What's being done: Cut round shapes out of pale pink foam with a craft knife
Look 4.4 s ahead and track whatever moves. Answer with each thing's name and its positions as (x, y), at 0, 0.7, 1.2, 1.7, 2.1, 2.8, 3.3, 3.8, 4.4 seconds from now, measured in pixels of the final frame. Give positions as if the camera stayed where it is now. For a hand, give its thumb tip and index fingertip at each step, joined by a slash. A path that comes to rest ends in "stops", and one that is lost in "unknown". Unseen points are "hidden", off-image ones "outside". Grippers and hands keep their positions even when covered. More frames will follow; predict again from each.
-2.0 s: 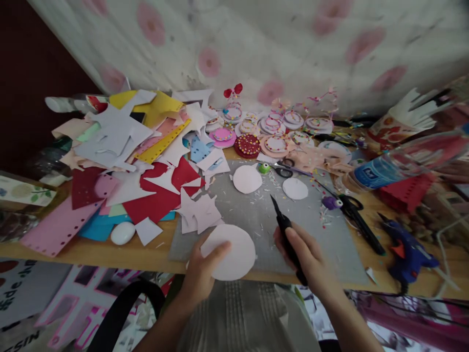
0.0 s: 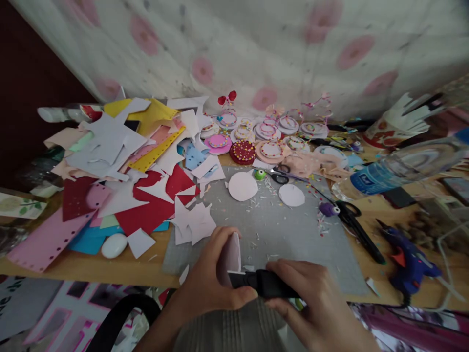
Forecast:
large pale pink foam circle: (232, 258) (225, 277) (226, 261) (230, 262) (231, 262) (232, 264) (233, 255) (232, 248) (250, 259)
black craft knife: (270, 285) (277, 259) (266, 284) (268, 288) (269, 288) (309, 237) (284, 250) (261, 265) (293, 289)
left hand: (250, 290)/(241, 237) (239, 265)/(233, 255) (245, 293)/(237, 236) (254, 310)/(243, 236) (245, 293)/(243, 244) (241, 292)/(239, 236) (233, 247)/(240, 236) (231, 253)/(240, 233) (226, 274)/(253, 249)
right hand: (265, 301)/(265, 280) (274, 270)/(273, 253) (263, 302)/(259, 277) (266, 307)/(262, 283) (268, 309)/(264, 282) (295, 242)/(293, 240) (277, 258)/(277, 250) (259, 273)/(260, 265) (287, 295)/(291, 297)

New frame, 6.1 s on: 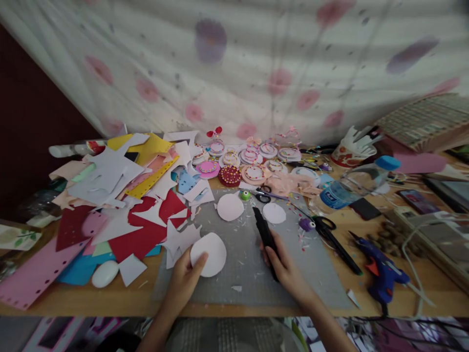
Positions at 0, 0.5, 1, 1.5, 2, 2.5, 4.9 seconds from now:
black craft knife: (266, 242) (258, 257) stops
small black-handled scissors: (257, 193) (257, 193) (261, 198) (259, 200) (286, 208) (277, 216) (270, 217)
left hand: (207, 252)/(207, 245) (208, 253)/(208, 245) (207, 254)/(208, 245) (207, 254)/(210, 246) (207, 254)/(209, 246) (207, 255)/(209, 246) (205, 253)/(200, 233)
right hand: (267, 248)/(263, 228) (271, 232)/(262, 224) (268, 197)/(264, 197) (263, 201)/(262, 197) (283, 212)/(285, 204) (273, 218)/(275, 214) unknown

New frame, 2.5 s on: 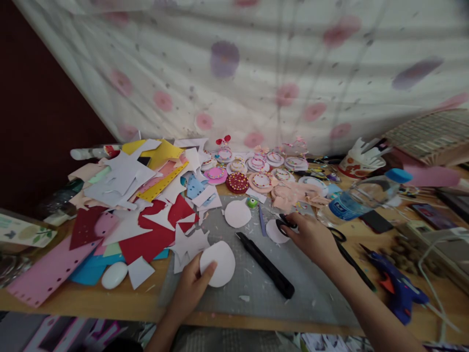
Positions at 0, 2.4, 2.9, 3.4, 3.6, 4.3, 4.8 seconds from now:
large pale pink foam circle: (218, 264) (218, 250) (218, 249) (214, 251) (217, 265) (217, 265) (218, 269)
black craft knife: (267, 265) (267, 265) (267, 265) (267, 265) (260, 256) (232, 269) (267, 250)
left hand: (215, 260)/(217, 252) (215, 257)/(208, 238) (216, 255)/(209, 236) (210, 253)/(210, 247) (215, 263)/(217, 264) (213, 266)/(217, 265) (214, 275)/(219, 271)

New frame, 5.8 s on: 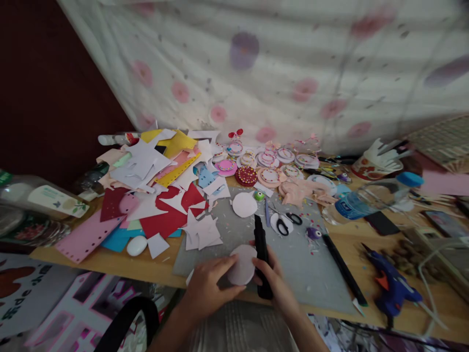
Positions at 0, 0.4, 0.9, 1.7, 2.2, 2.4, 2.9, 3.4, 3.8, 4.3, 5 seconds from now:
large pale pink foam circle: (242, 265) (232, 262) (230, 259) (236, 254) (229, 228) (245, 227) (247, 221) (252, 204) (205, 200) (161, 241) (245, 255)
black craft knife: (262, 256) (253, 249) (263, 234) (267, 244) (277, 243) (287, 248) (298, 249) (303, 247) (301, 241) (289, 242) (305, 245)
medium pale pink foam circle: (245, 204) (245, 204) (245, 204) (245, 204) (245, 204) (245, 204) (245, 204) (221, 208) (197, 212) (149, 260) hidden
left hand: (239, 287)/(240, 257) (243, 290)/(233, 236) (238, 280)/(230, 235) (229, 248)/(233, 242) (220, 237)/(229, 227) (234, 236)/(248, 228) (249, 231)/(250, 206) (251, 215)/(255, 191) (204, 198)/(210, 192) (152, 245)/(171, 222) (231, 254)/(236, 248)
right hand: (252, 256)/(250, 244) (243, 254)/(242, 240) (250, 237)/(255, 232) (253, 245)/(257, 236) (272, 248)/(273, 240) (286, 253)/(287, 241) (298, 254)/(301, 242) (302, 253)/(306, 241) (303, 251)/(307, 240) (296, 251)/(293, 239) (254, 253)/(249, 248)

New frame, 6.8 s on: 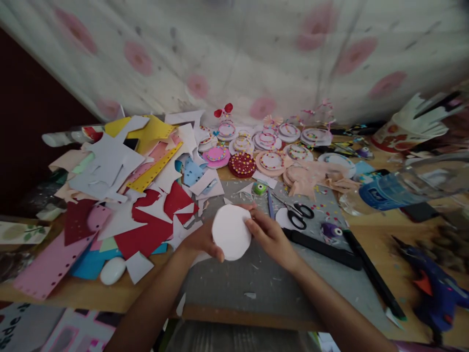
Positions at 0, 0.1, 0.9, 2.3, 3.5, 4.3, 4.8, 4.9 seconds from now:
large pale pink foam circle: (232, 232) (230, 228) (250, 236) (226, 225) (229, 218) (235, 217) stops
black craft knife: (321, 248) (321, 248) (321, 248) (321, 248) (295, 213) (256, 234) stops
medium pale pink foam circle: (234, 229) (233, 227) (227, 229) (221, 233) (224, 222) (232, 217) stops
left hand: (224, 258)/(248, 212) (228, 258)/(246, 206) (214, 249)/(241, 205) (227, 243)/(243, 211) (242, 238)/(239, 208) (252, 245)/(242, 204) stops
right hand: (245, 221)/(240, 223) (244, 225)/(239, 217) (239, 260)/(252, 204) (267, 230)/(272, 220) (290, 224)/(289, 205) (258, 242)/(250, 221) stops

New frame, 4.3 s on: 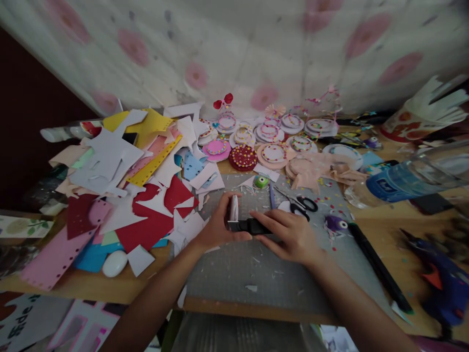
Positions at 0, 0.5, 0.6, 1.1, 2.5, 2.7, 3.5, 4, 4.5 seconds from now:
black craft knife: (256, 227) (255, 228) (255, 228) (256, 229) (270, 217) (258, 228) (258, 228) (258, 221) (265, 220)
left hand: (252, 238)/(242, 197) (252, 239)/(243, 199) (251, 237)/(242, 200) (251, 236)/(239, 199) (242, 235)/(245, 201) (243, 236)/(245, 200) (240, 235)/(242, 202) (235, 226)/(235, 195) (237, 229)/(236, 198)
right hand: (258, 235)/(250, 214) (258, 237)/(251, 216) (257, 237)/(251, 216) (256, 236)/(251, 215) (270, 223)/(265, 202) (258, 237)/(251, 216) (259, 235)/(250, 214) (257, 228)/(252, 210) (265, 226)/(259, 206)

